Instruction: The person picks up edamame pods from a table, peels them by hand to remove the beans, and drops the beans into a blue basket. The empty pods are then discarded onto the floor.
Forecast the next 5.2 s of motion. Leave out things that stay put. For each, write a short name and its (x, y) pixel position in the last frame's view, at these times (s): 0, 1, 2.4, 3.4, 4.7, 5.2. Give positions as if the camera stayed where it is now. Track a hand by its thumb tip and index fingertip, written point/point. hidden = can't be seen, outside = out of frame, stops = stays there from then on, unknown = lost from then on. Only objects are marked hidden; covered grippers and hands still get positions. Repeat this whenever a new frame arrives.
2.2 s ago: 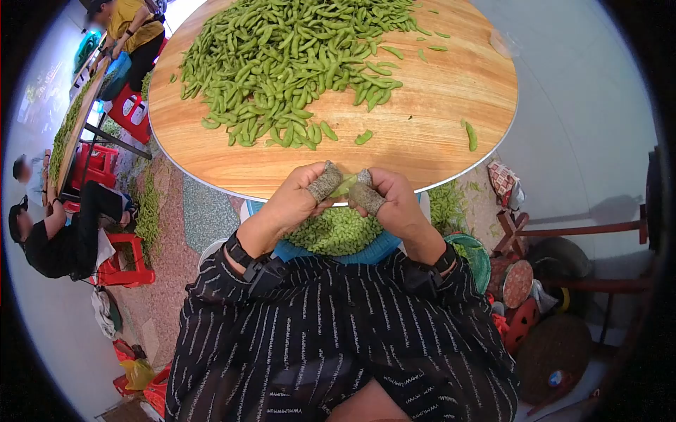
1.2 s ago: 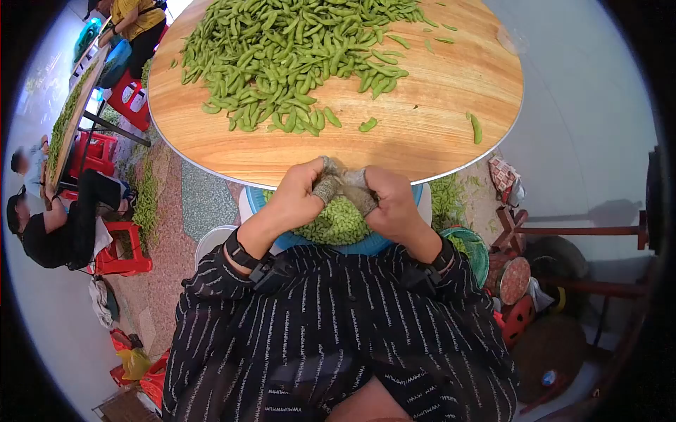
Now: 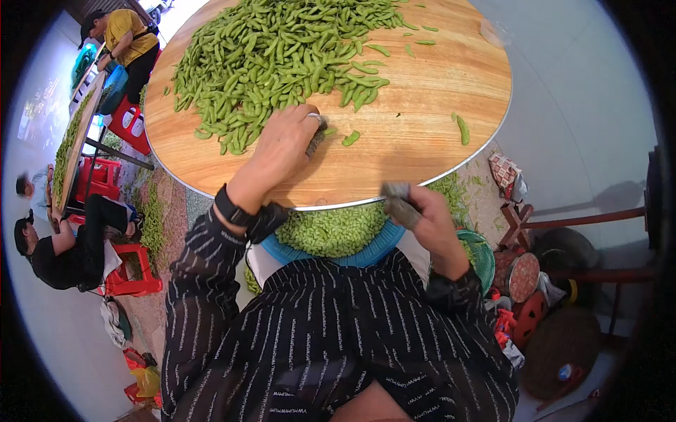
green edamame pod: (328, 131) (333, 173) hidden (373, 209) hidden hidden
left hand: (313, 137)/(321, 124) (313, 197)/(322, 173) (329, 191)/(326, 186) (311, 241)/(334, 225) (285, 122)/(299, 111) (279, 115)/(287, 107)
right hand: (390, 204)/(386, 200) (343, 194)/(334, 185) (337, 205)/(332, 205) (380, 212)/(383, 206) (356, 189)/(349, 175) (358, 187)/(354, 171)

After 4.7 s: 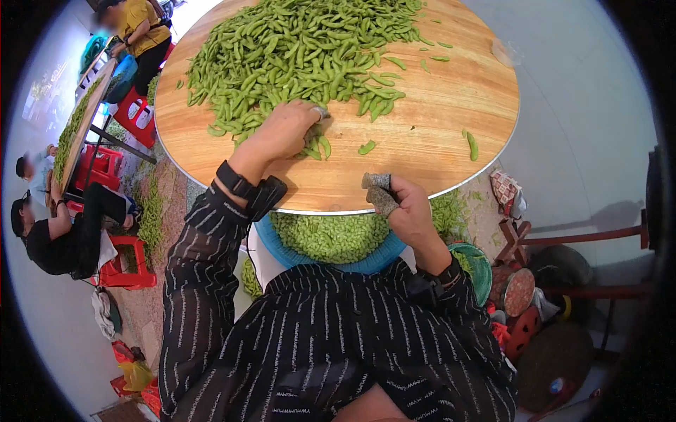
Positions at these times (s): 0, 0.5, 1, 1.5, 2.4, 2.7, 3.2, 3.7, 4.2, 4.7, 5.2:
green edamame pod: hidden hidden (341, 134) (358, 188) (353, 199) (348, 200) hidden hidden hidden hidden hidden
green edamame pod: hidden hidden hidden hidden hidden hidden hidden (341, 186) (343, 210) hidden hidden
left hand: (305, 126)/(320, 117) (299, 118)/(308, 111) (330, 143)/(328, 131) (348, 198)/(352, 182) (345, 208)/(347, 193) (347, 211)/(348, 195) (345, 216)/(338, 207) (332, 184)/(337, 180) (338, 211)/(344, 194) (325, 230)/(344, 222) (292, 129)/(303, 123)
right hand: (372, 197)/(366, 183) (374, 195)/(370, 179) (376, 188)/(368, 175) (369, 201)/(361, 196) (365, 204)/(359, 199) (359, 209)/(353, 206) (359, 218)/(358, 213) (359, 210)/(351, 197) (361, 218)/(360, 208) (448, 251)/(449, 245) (450, 254)/(451, 248)

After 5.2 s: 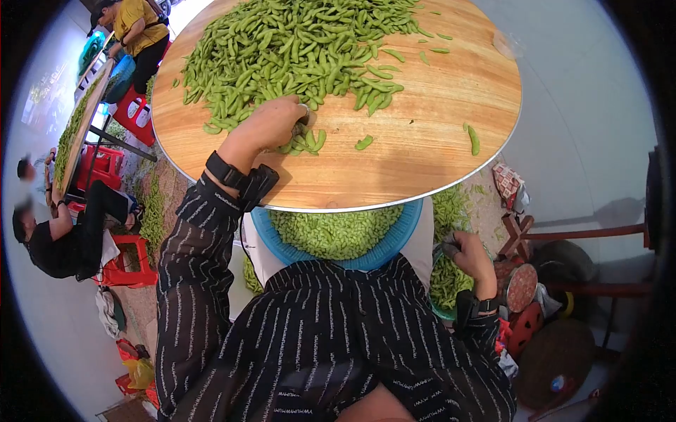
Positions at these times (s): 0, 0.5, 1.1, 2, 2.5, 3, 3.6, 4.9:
green edamame pod: hidden (342, 163) (346, 181) (350, 183) (344, 192) (339, 194) (346, 220) hidden
left hand: (286, 126)/(298, 119) (333, 173)/(327, 162) (336, 194)/(336, 182) (337, 200)/(339, 181) (347, 204)/(340, 194) (344, 197)/(340, 186) (338, 232)/(347, 211) (338, 235)/(346, 222)
right hand: (451, 251)/(452, 245) (362, 185)/(354, 158) (359, 203)/(352, 191) (356, 198)/(351, 190) (366, 210)/(363, 208) (357, 207)/(348, 195) (365, 230)/(360, 226) (370, 241)/(370, 234)

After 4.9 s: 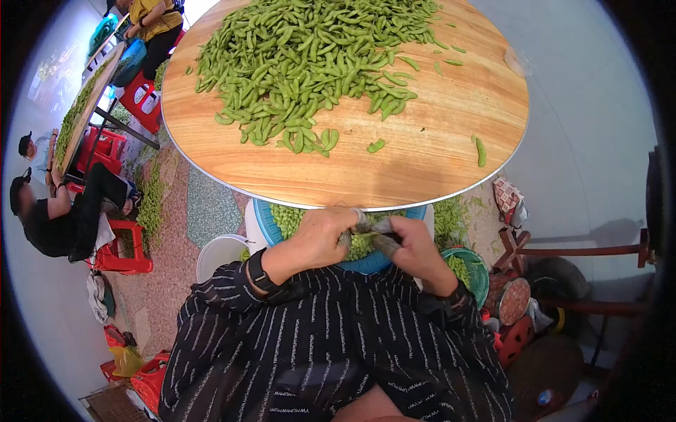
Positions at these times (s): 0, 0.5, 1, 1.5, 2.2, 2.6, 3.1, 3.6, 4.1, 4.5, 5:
left hand: (346, 234)/(355, 221) (304, 118)/(310, 112) (329, 177)/(323, 169) (305, 108)/(307, 105) (348, 192)/(348, 174) (353, 202)/(355, 183) (357, 201)/(350, 188) (336, 171)/(350, 182) (325, 163)/(330, 144) (327, 133)/(336, 127) (362, 187)/(363, 174)
right hand: (377, 242)/(378, 235) (459, 285)/(462, 284) (447, 300)/(449, 299) (446, 258)/(446, 258) (374, 203)/(367, 195) (372, 197)/(367, 194) (370, 194)/(363, 187) (364, 199)/(361, 197) (435, 232)/(435, 224) (462, 252)/(464, 248) (393, 180)/(382, 169)

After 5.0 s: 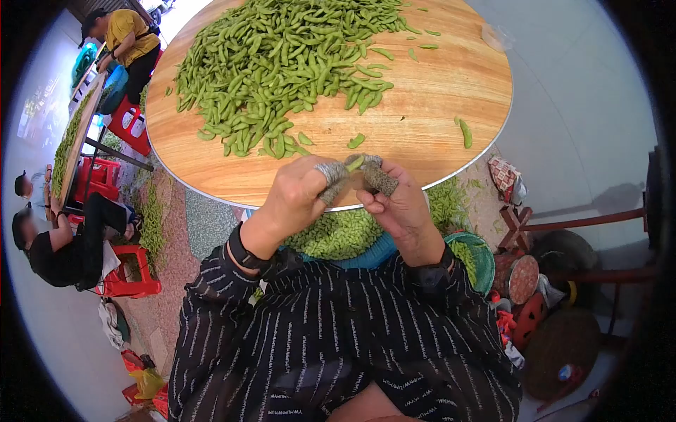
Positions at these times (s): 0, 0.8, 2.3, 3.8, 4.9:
green edamame pod: (356, 162) (359, 176) (331, 206) hidden hidden
left hand: (341, 186)/(339, 172) (338, 205)/(347, 194) (322, 196)/(326, 200) (319, 246)/(337, 234) (332, 174)/(331, 170)
right hand: (371, 174)/(359, 165) (371, 189)/(363, 198) (342, 217)/(338, 213) (417, 234)/(417, 224) (354, 188)/(348, 185)

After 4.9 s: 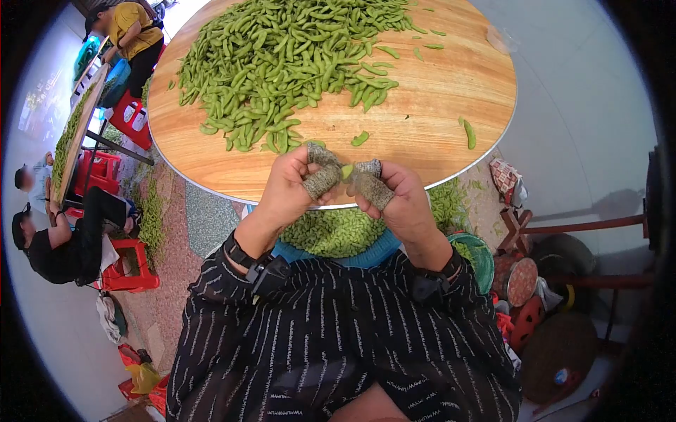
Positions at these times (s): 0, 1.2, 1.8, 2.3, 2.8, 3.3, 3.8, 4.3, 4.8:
green edamame pod: (346, 171) (345, 195) (339, 209) (336, 188) hidden hidden hidden hidden hidden
left hand: (337, 171)/(335, 166) (335, 183)/(341, 191) (331, 197)/(337, 208) (334, 197)/(334, 192) (332, 193)/(338, 195) (335, 192)/(339, 198) (334, 194)/(337, 202) (337, 193)/(339, 195) (338, 211)/(341, 199)
right hand: (359, 186)/(352, 183) (353, 204)/(351, 199) (352, 216)/(348, 210) (352, 208)/(346, 193) (351, 211)/(344, 198) (348, 210)/(345, 201) (349, 210)/(346, 203) (361, 212)/(351, 201) (359, 216)/(347, 206)

